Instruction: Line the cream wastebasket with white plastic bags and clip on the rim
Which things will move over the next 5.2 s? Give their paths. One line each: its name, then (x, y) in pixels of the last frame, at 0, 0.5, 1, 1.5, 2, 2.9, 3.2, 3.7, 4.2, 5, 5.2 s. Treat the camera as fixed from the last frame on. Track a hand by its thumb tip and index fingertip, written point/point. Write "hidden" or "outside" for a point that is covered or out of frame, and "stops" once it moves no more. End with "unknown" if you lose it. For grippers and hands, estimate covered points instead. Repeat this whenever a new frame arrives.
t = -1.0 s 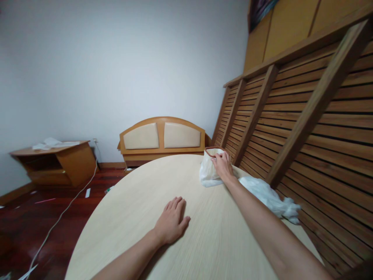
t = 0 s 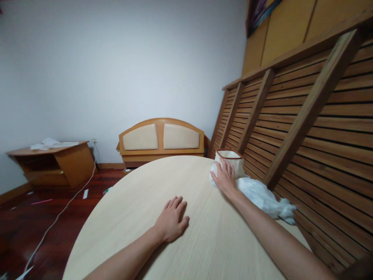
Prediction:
cream wastebasket: (230, 161) (230, 161) (230, 161) (230, 161) (222, 164) (183, 183) (191, 191) (198, 195) (194, 197) (182, 184) (179, 174)
brown wastebasket rim: (229, 155) (229, 155) (229, 155) (229, 155) (227, 155) (188, 182) (197, 189) (204, 197) (207, 196) (218, 201) (219, 201)
white plastic bag: (221, 170) (221, 170) (221, 170) (221, 170) (219, 172) (175, 184) (181, 184) (186, 186) (185, 186) (182, 198) (182, 199)
left hand: (188, 218)/(187, 203) (193, 210)/(192, 196) (190, 212)/(191, 199) (190, 212)/(191, 200) (189, 212)/(190, 200) (188, 202)/(169, 179) (189, 205)/(177, 181) (187, 205)/(186, 187) (187, 205)/(183, 184) (181, 195)/(162, 174) (175, 196)/(154, 173)
right hand: (213, 171)/(214, 163) (195, 210)/(196, 196) (196, 217)/(194, 199) (198, 217)/(194, 200) (223, 162)/(222, 154) (192, 200)/(189, 200) (194, 202)/(198, 182) (196, 203)/(206, 174) (201, 201)/(206, 172) (210, 205)/(211, 188) (207, 207)/(205, 192)

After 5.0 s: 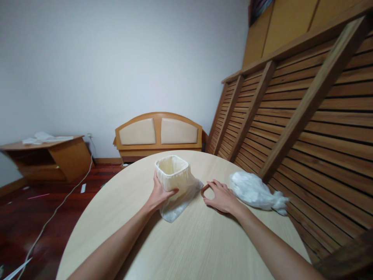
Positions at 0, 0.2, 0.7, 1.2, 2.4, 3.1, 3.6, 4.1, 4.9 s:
cream wastebasket: (174, 177) (172, 167) stops
brown wastebasket rim: (213, 194) (214, 194) (221, 202) stops
white plastic bag: (178, 191) (178, 192) (175, 192) (171, 185) (190, 174) (188, 183) (192, 185) (194, 187) (192, 200)
left hand: (177, 189)/(158, 168) (171, 189)/(150, 167) (160, 210)/(156, 208) (156, 181)/(157, 180) (199, 206)/(206, 208) (180, 178)/(183, 171) (180, 184)/(188, 178) (173, 182)/(184, 178) (172, 184)/(181, 187)
right hand: (206, 198)/(207, 182) (203, 200)/(201, 185) (195, 200)/(194, 203) (194, 201)/(193, 201) (205, 177)/(203, 175) (199, 183)/(200, 178) (208, 177)/(208, 177) (220, 173)/(219, 171) (217, 172)/(214, 169)

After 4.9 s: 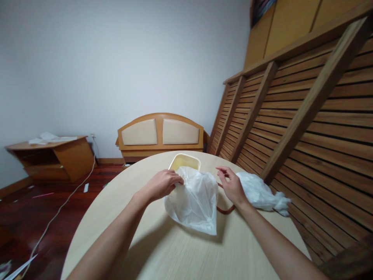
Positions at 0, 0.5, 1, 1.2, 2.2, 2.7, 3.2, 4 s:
white plastic bag: (193, 199) (189, 205) (189, 186) (195, 177) (200, 176) (222, 171) (196, 179) (203, 192)
left hand: (173, 183)/(183, 186) (175, 181)/(182, 187) (165, 175)/(172, 171) (165, 173)/(171, 167) (175, 172)/(174, 165) (175, 169)/(175, 165) (181, 176)/(181, 157) (201, 191)/(203, 187)
right hand: (218, 172)/(215, 169) (206, 192)/(202, 183) (219, 172)/(218, 173) (229, 165)/(229, 165) (226, 167)/(228, 163) (261, 165)/(254, 163) (201, 193)/(205, 171) unknown

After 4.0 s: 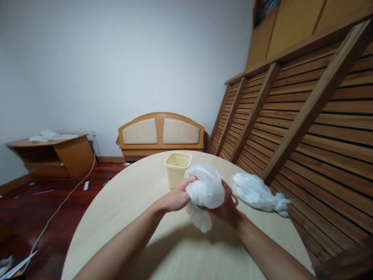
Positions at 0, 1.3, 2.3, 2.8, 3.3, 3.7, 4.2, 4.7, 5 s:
white plastic bag: (205, 191) (130, 187) (131, 183) stops
white plastic bag: (256, 192) (232, 189) (189, 204) (178, 235) (183, 223) (186, 220) (185, 222) (186, 227) (190, 231)
left hand: (202, 190)/(205, 186) (136, 183)/(129, 168) (188, 190)/(186, 170) (187, 198)/(192, 189) (187, 191)/(191, 187) (190, 193)/(189, 189) (191, 193)/(186, 188) (189, 194)/(190, 192) (194, 201)/(197, 196)

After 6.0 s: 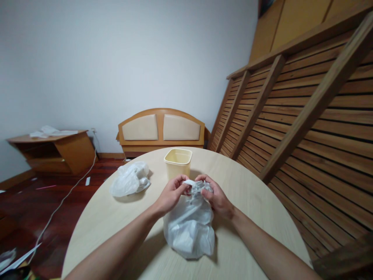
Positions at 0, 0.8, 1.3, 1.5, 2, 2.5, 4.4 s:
white plastic bag: (189, 223) (185, 222) (191, 222) (186, 225) (184, 229) (206, 187) (188, 123)
left hand: (193, 182)/(190, 184) (194, 187)/(189, 162) (203, 203)/(202, 188) (199, 191)/(201, 190) (197, 193)/(195, 172) (174, 160)/(175, 156) (179, 139)/(172, 119)
right hand: (201, 188)/(196, 183) (195, 186)/(202, 163) (216, 169)/(229, 151) (221, 167)/(233, 152) (197, 182)/(196, 167) (213, 170)/(218, 142) (192, 131)/(199, 114)

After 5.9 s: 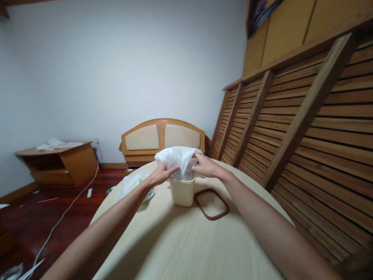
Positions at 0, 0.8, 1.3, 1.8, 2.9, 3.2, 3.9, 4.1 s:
white plastic bag: (180, 160) (181, 166) (177, 167) (179, 178) (188, 193) (186, 189) (183, 179) (185, 178)
left hand: (181, 166)/(181, 163) (178, 170)/(176, 173) (174, 167)/(173, 163) (189, 211)/(192, 201) (170, 176)/(163, 172) unknown
right hand: (193, 169)/(185, 162) (194, 172)/(192, 173) (186, 175)/(183, 171) (195, 151)/(192, 148) (192, 197)/(192, 182) (201, 176)/(197, 175) (210, 185)/(205, 181) (210, 183)/(203, 177)

